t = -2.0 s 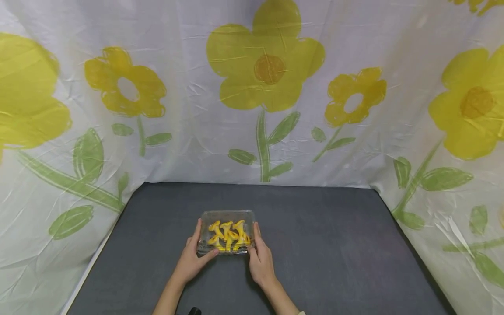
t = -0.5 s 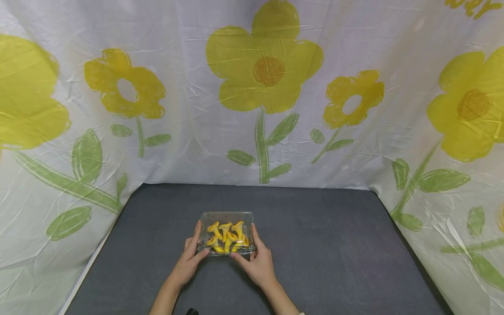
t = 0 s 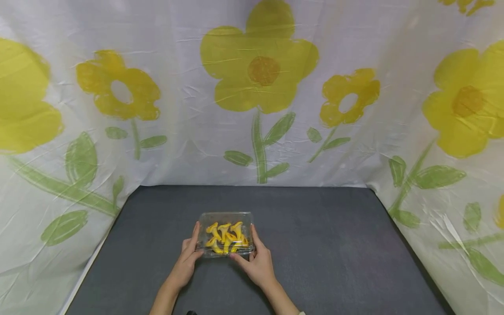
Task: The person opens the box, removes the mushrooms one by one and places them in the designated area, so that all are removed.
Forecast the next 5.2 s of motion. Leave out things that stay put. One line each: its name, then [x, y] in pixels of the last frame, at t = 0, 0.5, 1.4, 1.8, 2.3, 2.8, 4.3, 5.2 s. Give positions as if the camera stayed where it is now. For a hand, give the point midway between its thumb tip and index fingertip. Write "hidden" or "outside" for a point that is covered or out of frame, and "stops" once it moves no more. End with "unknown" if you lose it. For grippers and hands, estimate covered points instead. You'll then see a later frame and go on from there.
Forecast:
right hand: [237, 236] [237, 237] [247, 227] [248, 216] [247, 203] [245, 200] [249, 201] [232, 221]

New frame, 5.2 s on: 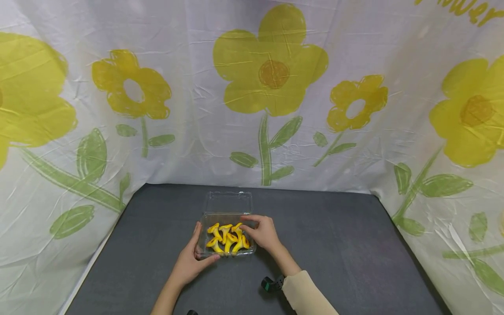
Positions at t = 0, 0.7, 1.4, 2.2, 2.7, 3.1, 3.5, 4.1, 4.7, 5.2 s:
yellow chanterelle mushroom: [238, 230] [237, 230] [238, 230] [241, 219] [256, 210] [268, 213] stops
right hand: [235, 222] [235, 224] [237, 224] [241, 213] [257, 205] [268, 207] [267, 211] [266, 212] [268, 212] [270, 210]

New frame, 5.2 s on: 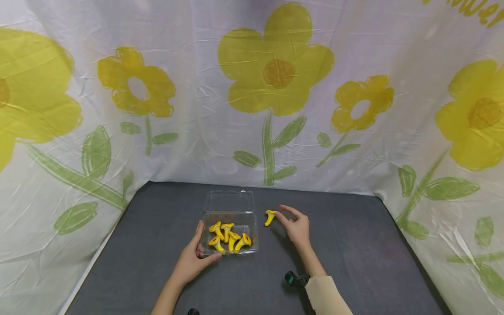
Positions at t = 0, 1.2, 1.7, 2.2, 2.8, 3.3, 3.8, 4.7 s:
yellow chanterelle mushroom: [242, 242] [240, 243] [241, 242] [242, 240] [245, 233] [256, 220] [285, 217] [285, 220]
right hand: [272, 210] [238, 235] [236, 238] [238, 237] [242, 229] [255, 218] [281, 214] [282, 216]

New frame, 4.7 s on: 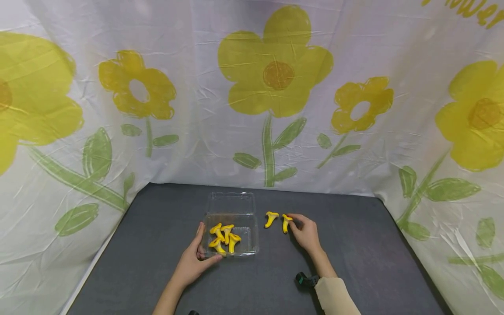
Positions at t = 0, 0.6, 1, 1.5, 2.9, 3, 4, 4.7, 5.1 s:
right hand: [283, 218] [285, 215] [284, 215] [284, 216] [266, 213] [257, 215] [235, 231] [234, 237] [234, 238]

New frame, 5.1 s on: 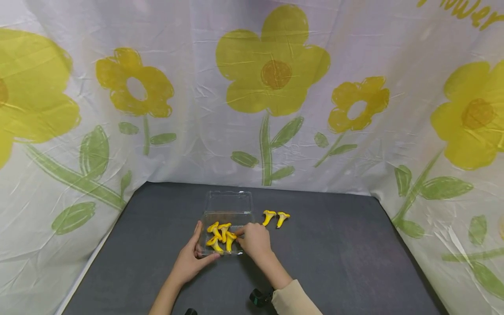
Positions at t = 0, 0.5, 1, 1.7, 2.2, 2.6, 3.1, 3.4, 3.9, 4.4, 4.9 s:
yellow chanterelle mushroom: [230, 240] [232, 238] [233, 233] [254, 217] [282, 215] [294, 219] stops
right hand: [231, 236] [231, 232] [234, 229] [256, 216] [283, 215] [294, 217] [296, 218] [295, 218] [295, 217] [297, 219] [300, 214]

